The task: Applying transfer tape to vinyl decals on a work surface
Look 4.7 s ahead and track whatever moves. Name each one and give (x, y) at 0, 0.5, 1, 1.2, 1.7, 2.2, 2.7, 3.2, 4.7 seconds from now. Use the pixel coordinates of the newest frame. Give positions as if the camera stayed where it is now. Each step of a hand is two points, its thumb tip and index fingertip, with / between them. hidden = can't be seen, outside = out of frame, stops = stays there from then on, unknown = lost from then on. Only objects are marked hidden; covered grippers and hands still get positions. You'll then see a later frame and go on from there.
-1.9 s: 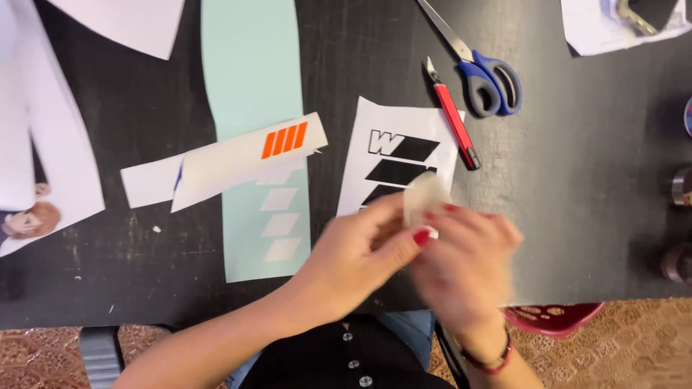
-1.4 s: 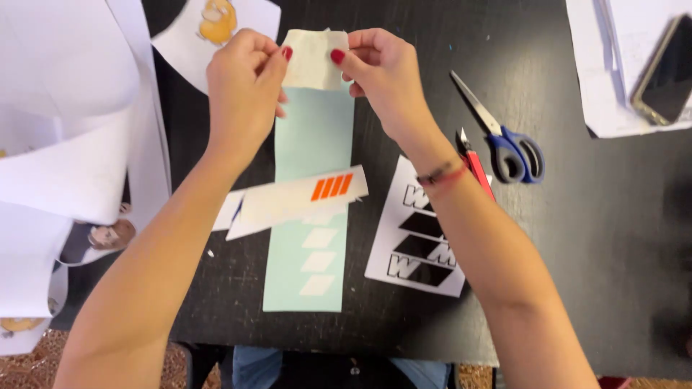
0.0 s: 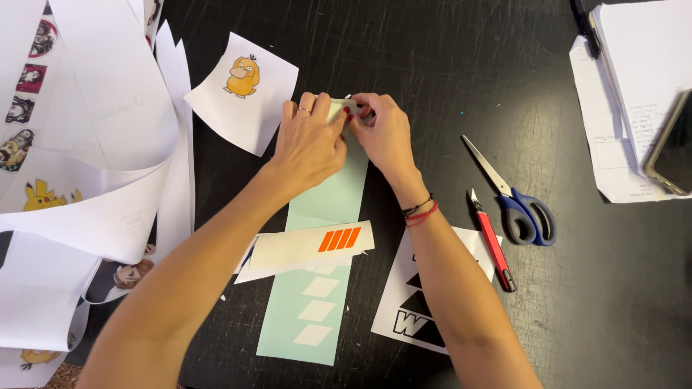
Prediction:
piece of translucent transfer tape: (341, 109) (328, 116) (327, 107) (330, 111) (330, 108) (326, 109) (326, 111) (325, 114) (546, 274)
white vinyl letter M decal: hidden (328, 115) hidden hidden hidden hidden hidden (327, 111) (545, 274)
left hand: (338, 137)/(342, 116) (324, 144)/(301, 114) (350, 149)/(345, 115) (342, 153)/(334, 128) (348, 152)/(345, 121) (340, 168)/(326, 131) (340, 167)/(325, 135) (336, 162)/(322, 138) outside
right hand: (353, 120)/(352, 103) (352, 114)/(355, 109) (357, 109)/(355, 107) (357, 111)/(356, 107) (358, 111)/(355, 108) (349, 109)/(349, 109) (344, 110)/(344, 108) (345, 101)/(344, 108) (581, 290)/(587, 282)

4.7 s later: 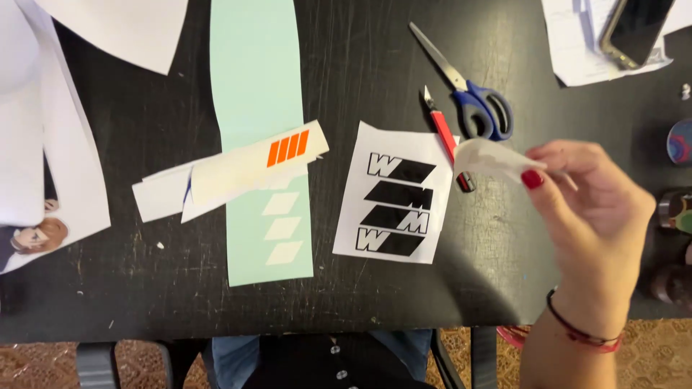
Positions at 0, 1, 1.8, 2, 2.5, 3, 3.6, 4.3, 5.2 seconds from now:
piece of translucent transfer tape: (495, 161) (436, 200) (408, 248) (400, 238) (421, 221) (439, 195) (422, 193) stops
white vinyl letter M decal: (494, 160) (436, 202) (404, 244) (401, 235) (422, 221) (434, 196) (421, 194) stops
left hand: (243, 326)/(298, 383) (412, 267)/(407, 241) (390, 230)/(387, 240) (384, 226)/(377, 237) (413, 214)/(398, 203) (411, 192)/(400, 201) (400, 192)/(387, 201) (395, 195)/(384, 204) (393, 194)/(383, 203)
right hand: (530, 170)/(536, 161) (458, 231)/(458, 225) (431, 224)/(439, 197) (435, 232)/(443, 204) (451, 223)/(455, 217) (464, 201)/(465, 201) (444, 196)/(447, 200) stops

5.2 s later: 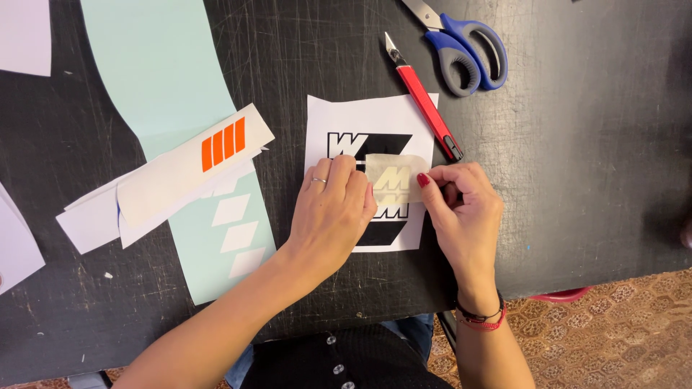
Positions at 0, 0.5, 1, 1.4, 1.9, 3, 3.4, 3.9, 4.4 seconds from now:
right hand: (424, 174)/(428, 178) (424, 173)/(428, 177) (423, 174)/(428, 178) (421, 174)/(428, 177) (421, 173)/(427, 176) (429, 175)/(439, 171) (392, 223)/(377, 193) (399, 210)/(375, 177) (398, 203)/(379, 174)

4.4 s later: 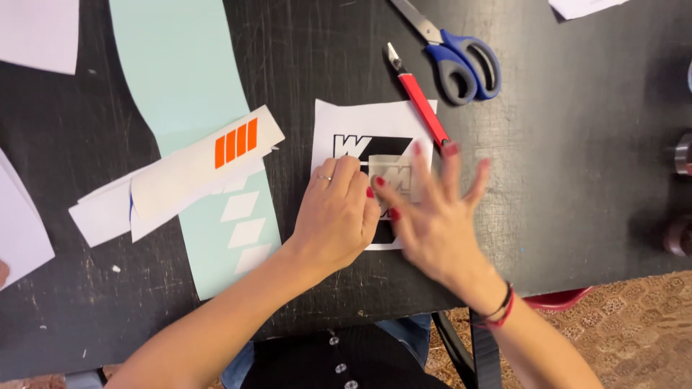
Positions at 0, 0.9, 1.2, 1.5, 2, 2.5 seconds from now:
piece of translucent transfer tape: (394, 178) (401, 178) (431, 166) (613, 139) (378, 237) (528, 174)
left hand: (363, 193)/(358, 199) (386, 202)/(370, 171) (384, 199)/(368, 171) (383, 202)/(368, 174) (361, 279)/(365, 229) (236, 238)/(237, 210)
right hand: (398, 201)/(380, 174) (410, 181)/(423, 189) (467, 161)/(477, 173) (629, 171)/(621, 177) (365, 296)/(382, 285) (515, 178)/(555, 157)

